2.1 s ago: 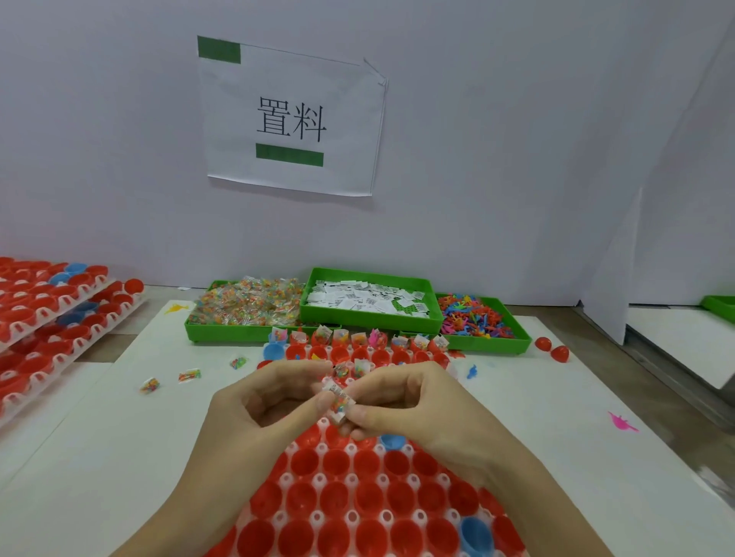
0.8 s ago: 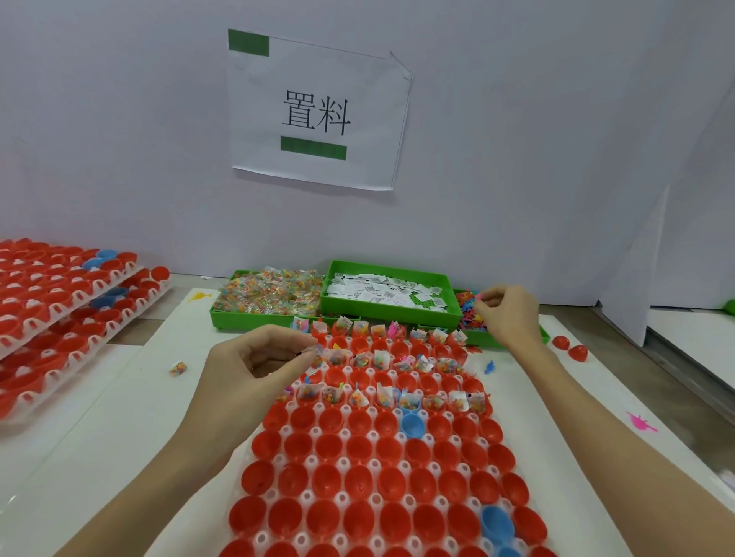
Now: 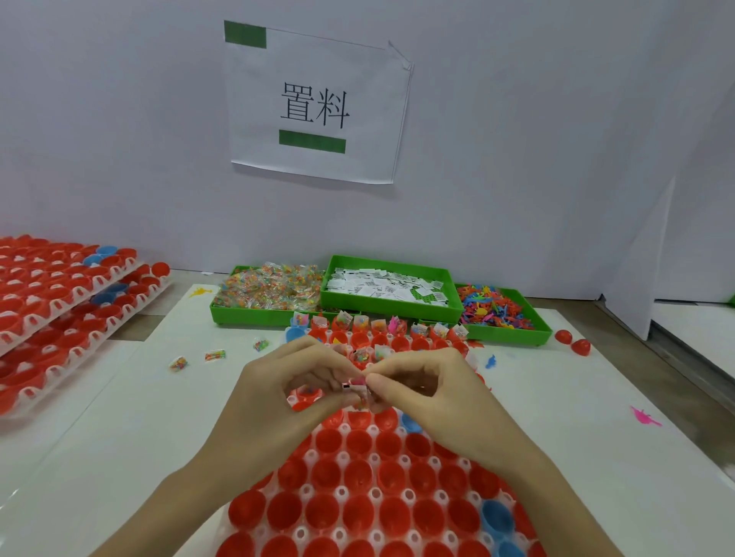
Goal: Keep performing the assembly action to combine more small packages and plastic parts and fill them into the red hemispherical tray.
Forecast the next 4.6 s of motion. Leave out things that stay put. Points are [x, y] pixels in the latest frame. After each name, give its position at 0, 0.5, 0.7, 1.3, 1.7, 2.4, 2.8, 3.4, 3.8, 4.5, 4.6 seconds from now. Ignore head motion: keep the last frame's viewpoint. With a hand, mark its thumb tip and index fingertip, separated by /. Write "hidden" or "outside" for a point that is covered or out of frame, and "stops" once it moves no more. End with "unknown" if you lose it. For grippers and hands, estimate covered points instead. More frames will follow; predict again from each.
small candy packet with white slip: [355, 389] [343, 401] [307, 424] [257, 438] [258, 438] [266, 439] stops
small pink plastic toy: [359, 380] [357, 381] [317, 405] [266, 429] [268, 430] [276, 430] [281, 430] stops
left hand: [361, 393]/[360, 371] [312, 356]/[307, 373] [258, 448]/[211, 473] [267, 472]/[197, 503] [268, 440]/[233, 467] [271, 433]/[261, 429] [278, 440]/[268, 419] [258, 324]/[251, 333] [287, 298]/[294, 292] [322, 349]/[325, 328] [325, 358]/[328, 342]
right hand: [368, 383]/[358, 379] [351, 393]/[350, 387] [313, 417]/[316, 407] [261, 435]/[265, 429] [276, 427]/[273, 422] [276, 427]/[279, 426] [364, 349]/[358, 364] [439, 334]/[425, 342] [448, 334]/[431, 342] [454, 327]/[441, 327] [449, 322]/[437, 315]

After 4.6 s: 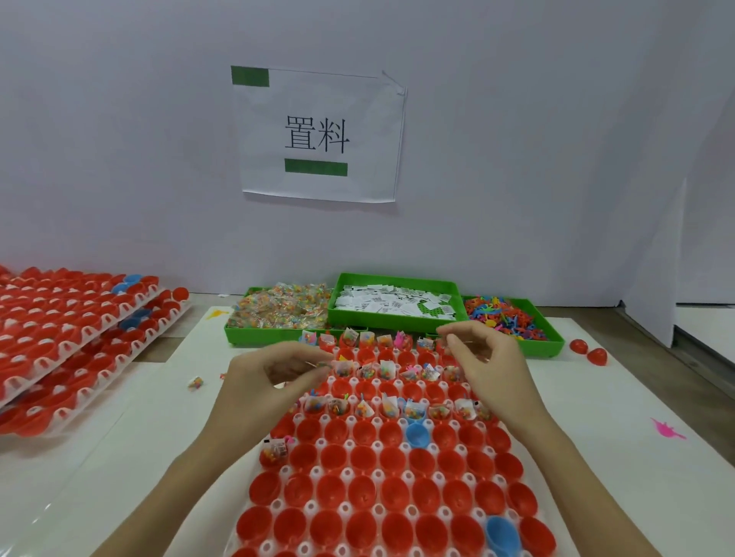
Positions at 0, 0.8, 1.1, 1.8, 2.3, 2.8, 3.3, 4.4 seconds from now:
small clear candy packet: [320, 364] [332, 381] [332, 384] [334, 381] [333, 374] [363, 403] [362, 418] hidden
white paper slip: hidden hidden [437, 302] [438, 306] [423, 319] [386, 396] [371, 416] hidden
left hand: [328, 375]/[330, 359] [332, 388]/[335, 377] [333, 388]/[336, 378] [332, 386]/[334, 372] [331, 379]/[334, 367] [362, 406]/[366, 392] [374, 430]/[363, 404] [338, 385]/[328, 388]
right hand: [450, 336]/[438, 330] [420, 313]/[427, 314] [441, 304]/[437, 302] [436, 298]/[434, 303] [427, 315]/[426, 312] [394, 390]/[389, 386] [370, 416]/[358, 409] [479, 334]/[474, 324]

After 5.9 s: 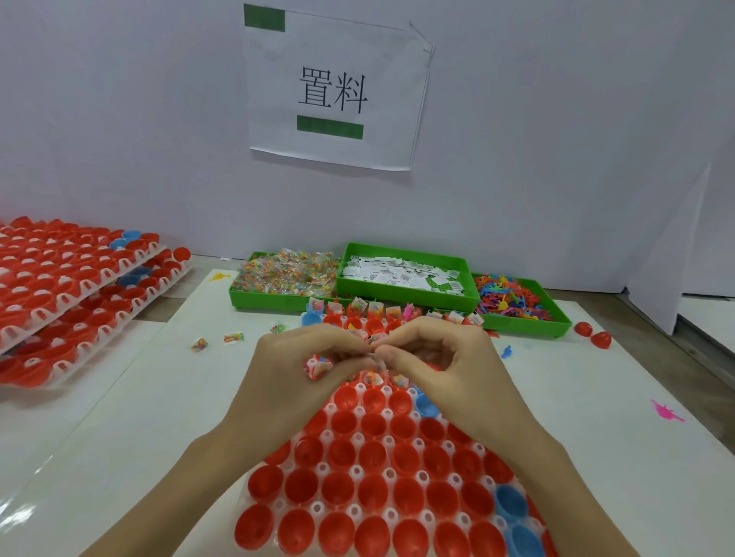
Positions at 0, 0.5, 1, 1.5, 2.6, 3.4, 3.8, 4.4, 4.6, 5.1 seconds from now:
small clear candy packet: [374, 359] [360, 340] [322, 414] [309, 423] [320, 415] [312, 420] stops
white paper slip: hidden [365, 340] [323, 416] hidden [320, 418] hidden hidden hidden hidden hidden
clear packet of colorful candy: hidden hidden hidden hidden hidden hidden hidden [309, 257] [316, 257] [342, 326]
left hand: [369, 360]/[370, 346] [354, 343]/[352, 329] [314, 442]/[256, 418] [309, 417]/[260, 414] [323, 411]/[306, 392] [341, 343]/[310, 362] [301, 282]/[315, 262] [300, 267]/[302, 263] [312, 261]/[313, 256] [330, 329]/[354, 320]
right hand: [382, 351]/[377, 343] [362, 348]/[359, 327] [325, 398]/[327, 396] [315, 410]/[315, 404] [327, 400]/[313, 404] [446, 329]/[432, 327] [459, 328]/[443, 324] [464, 327]/[448, 326] [470, 324]/[455, 320] [468, 329]/[453, 326]

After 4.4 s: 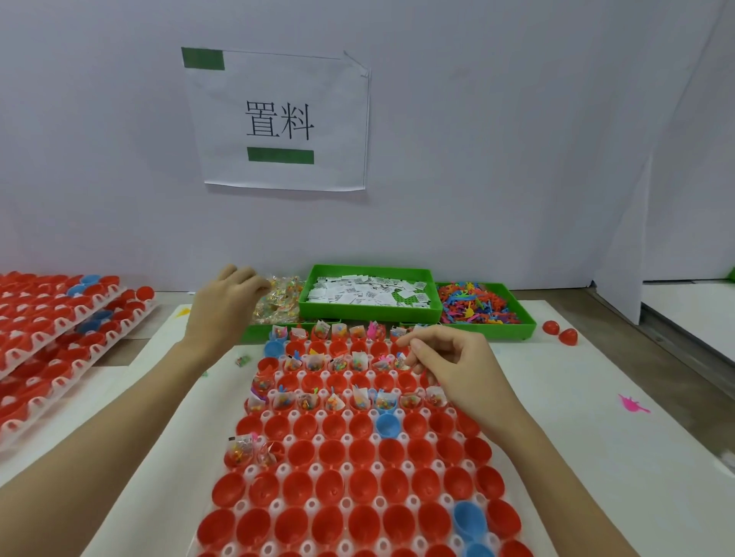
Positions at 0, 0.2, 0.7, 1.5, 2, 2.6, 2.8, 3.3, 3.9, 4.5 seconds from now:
clear packet of colorful candy: [266, 286] [269, 286] [291, 355] [301, 365] [295, 363] [296, 362] [291, 361] [316, 386] [335, 410] [321, 396]
white paper slip: hidden hidden hidden hidden hidden [419, 293] [422, 293] [369, 371] [338, 408] [323, 395]
left hand: [258, 296]/[260, 293] [264, 291]/[266, 286] [280, 359]/[301, 349] [283, 372]/[301, 366] [276, 366]/[295, 361] [276, 369]/[294, 363] [279, 366]/[293, 352] [308, 391]/[311, 373] [339, 422]/[341, 376] [315, 400]/[323, 393]
right hand: [416, 343]/[400, 343] [422, 339]/[406, 337] [423, 344]/[406, 343] [403, 299]/[412, 301] [405, 300]/[418, 306] [427, 299]/[418, 295] [420, 293]/[421, 280] [371, 359]/[368, 355] [339, 405]/[335, 406] [439, 314]/[429, 313]

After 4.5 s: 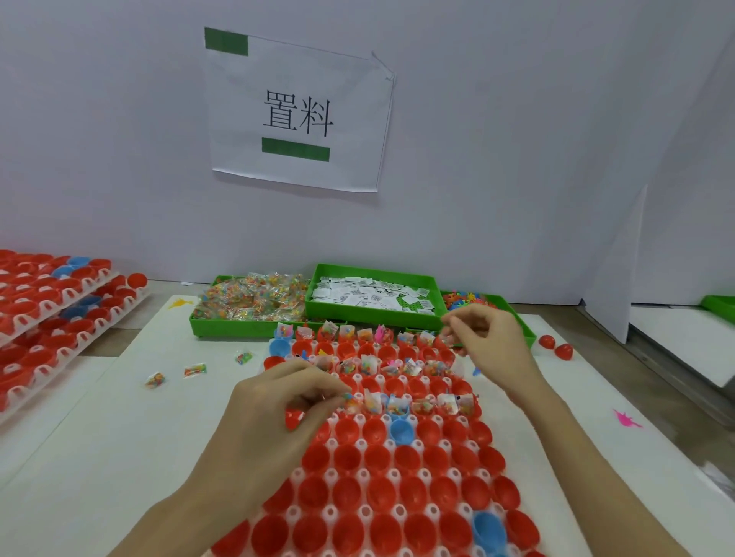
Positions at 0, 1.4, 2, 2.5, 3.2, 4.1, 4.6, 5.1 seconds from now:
clear packet of colorful candy: [346, 399] [335, 397] [321, 462] [314, 461] stops
small yellow plastic toy: hidden [336, 381] [322, 458] hidden hidden [314, 446] stops
clear packet with green and orange candy: hidden hidden hidden hidden hidden hidden [253, 298] [300, 352]
left hand: [338, 403]/[349, 396] [326, 401]/[329, 392] [320, 452]/[322, 445] [303, 460]/[318, 453] [306, 457]/[309, 449] [251, 315]/[256, 303] [246, 314]/[251, 311] [304, 357]/[297, 352]
right hand: [453, 321]/[442, 320] [341, 383]/[338, 377] [327, 449]/[322, 434] [325, 456]/[319, 442] [319, 445]/[304, 442] [435, 340]/[419, 351] [439, 339]/[424, 349] [440, 340]/[425, 350]

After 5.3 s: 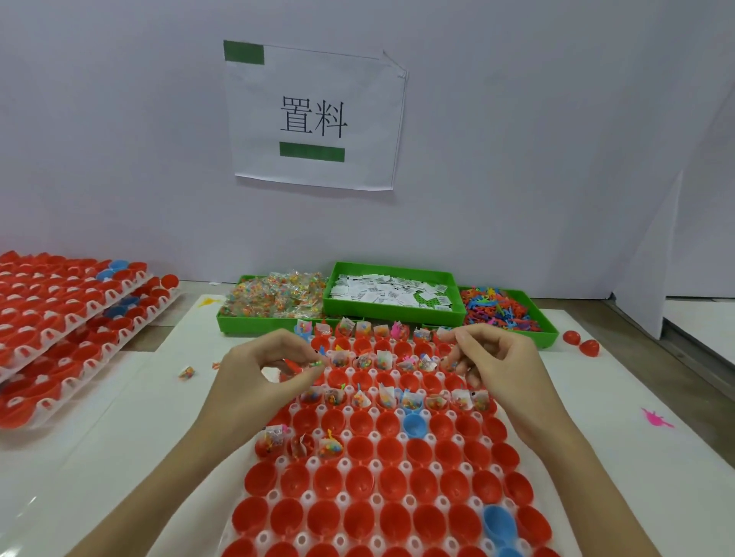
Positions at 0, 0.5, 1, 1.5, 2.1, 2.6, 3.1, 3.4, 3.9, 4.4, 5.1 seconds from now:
clear packet with green and orange candy: [317, 364] [327, 372] [324, 370] [324, 375] [328, 375] [325, 374] [357, 383] [368, 400] [353, 387] stops
white paper slip: hidden hidden [416, 296] [415, 299] [432, 291] [427, 281] [361, 375] [366, 403] [349, 385] stops
left hand: [322, 370]/[316, 361] [329, 379]/[325, 369] [326, 378]/[324, 366] [327, 383]/[326, 370] [332, 383]/[327, 371] [330, 385]/[327, 372] [350, 388]/[353, 366] [363, 403]/[367, 372] [350, 394]/[347, 382] stops
right hand: [461, 333]/[444, 339] [409, 301]/[410, 298] [421, 294]/[429, 306] [409, 298]/[417, 300] [434, 295]/[433, 288] [425, 276]/[427, 278] [366, 383]/[359, 372] [382, 394]/[368, 382] [507, 312]/[497, 307] [499, 324]/[503, 325] [490, 303]/[494, 296]

